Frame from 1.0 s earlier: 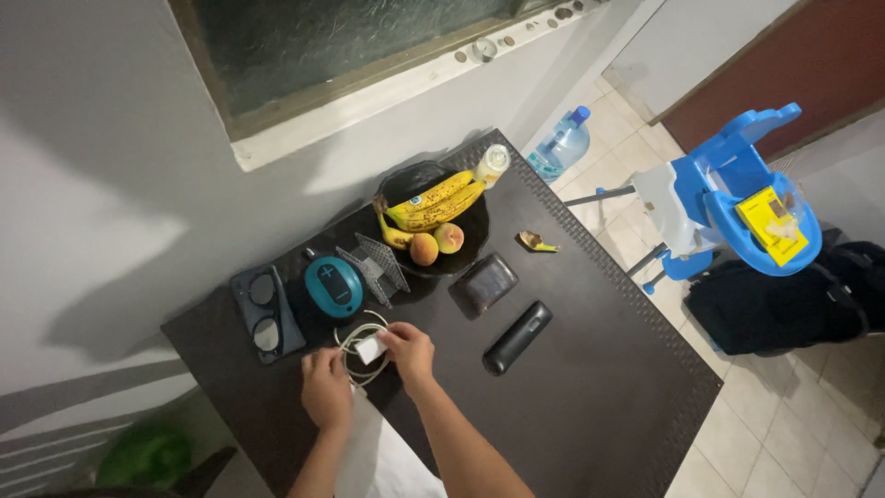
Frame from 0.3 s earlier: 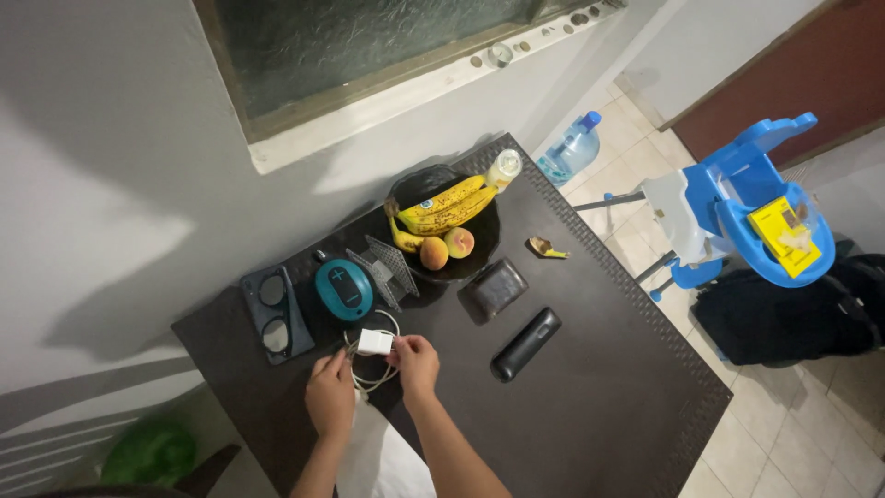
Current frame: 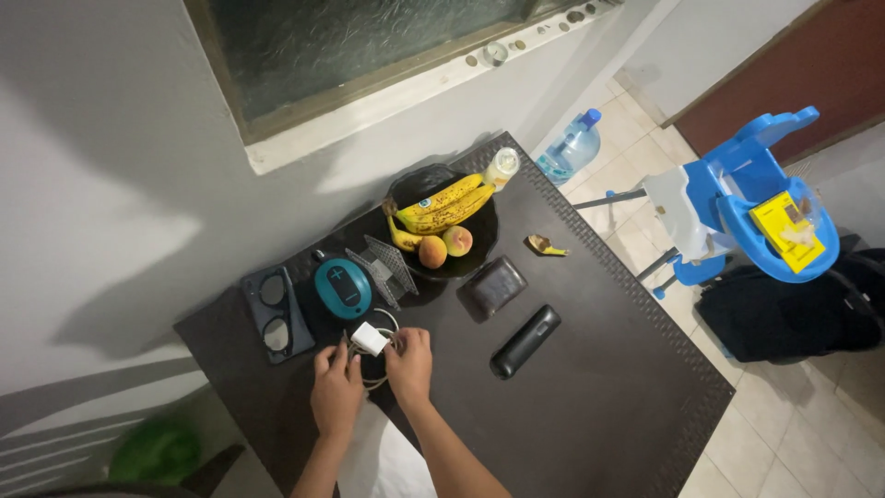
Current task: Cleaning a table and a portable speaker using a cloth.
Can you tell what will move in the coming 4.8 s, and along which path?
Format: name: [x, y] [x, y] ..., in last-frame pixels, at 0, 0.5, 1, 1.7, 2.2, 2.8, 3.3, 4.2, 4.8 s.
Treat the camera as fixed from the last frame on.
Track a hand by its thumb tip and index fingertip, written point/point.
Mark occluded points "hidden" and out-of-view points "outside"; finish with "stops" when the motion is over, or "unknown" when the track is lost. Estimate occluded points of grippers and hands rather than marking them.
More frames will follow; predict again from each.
white charger with cable: [371, 346] [368, 348] [378, 343] [386, 342] [392, 346] [392, 346] [392, 346] hidden hidden
white cloth: [380, 459] [380, 459] [380, 459] [380, 459] [380, 459] outside outside [670, 360] [687, 404]
left hand: [356, 359]/[345, 345] [350, 368]/[322, 356] [352, 386]/[330, 379] [362, 414]/[353, 408] [362, 414]/[356, 409] [481, 458]/[474, 430] [501, 482]/[483, 456] [529, 497]/[509, 458] [539, 497]/[527, 448]
right hand: [389, 346]/[396, 337] [369, 354]/[383, 328] [389, 320]/[403, 312] [412, 314]/[410, 308] [465, 307]/[428, 308] [513, 461]/[520, 452] outside/[534, 489] [650, 331]/[647, 315] [655, 380]/[644, 364]

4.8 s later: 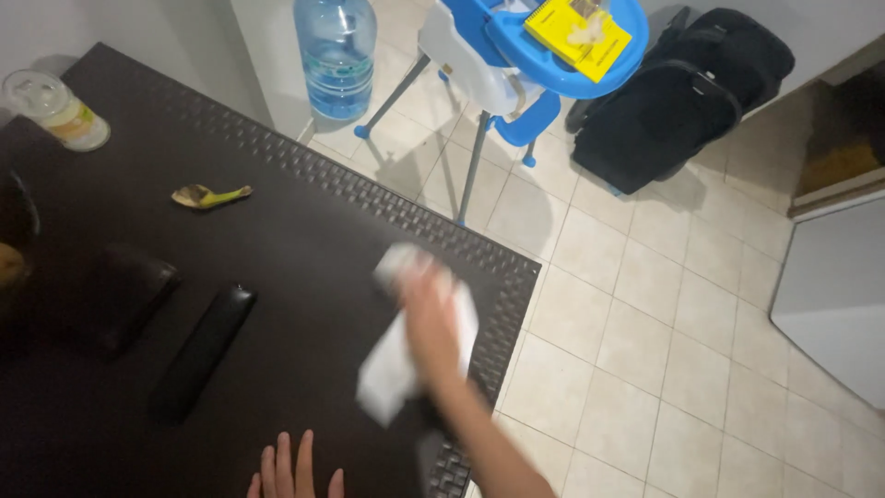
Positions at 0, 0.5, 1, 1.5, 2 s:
white cloth: [412, 332] [457, 289] [463, 334] [387, 431] [314, 358]
left hand: [335, 485]/[309, 436] [330, 473]/[305, 430] [328, 465]/[302, 423] [335, 471]/[307, 429] [334, 474]/[312, 432]
right hand: [415, 305]/[407, 288] [452, 261]/[447, 247] [459, 292]/[457, 274] [374, 416]/[349, 397] [298, 331]/[288, 305]

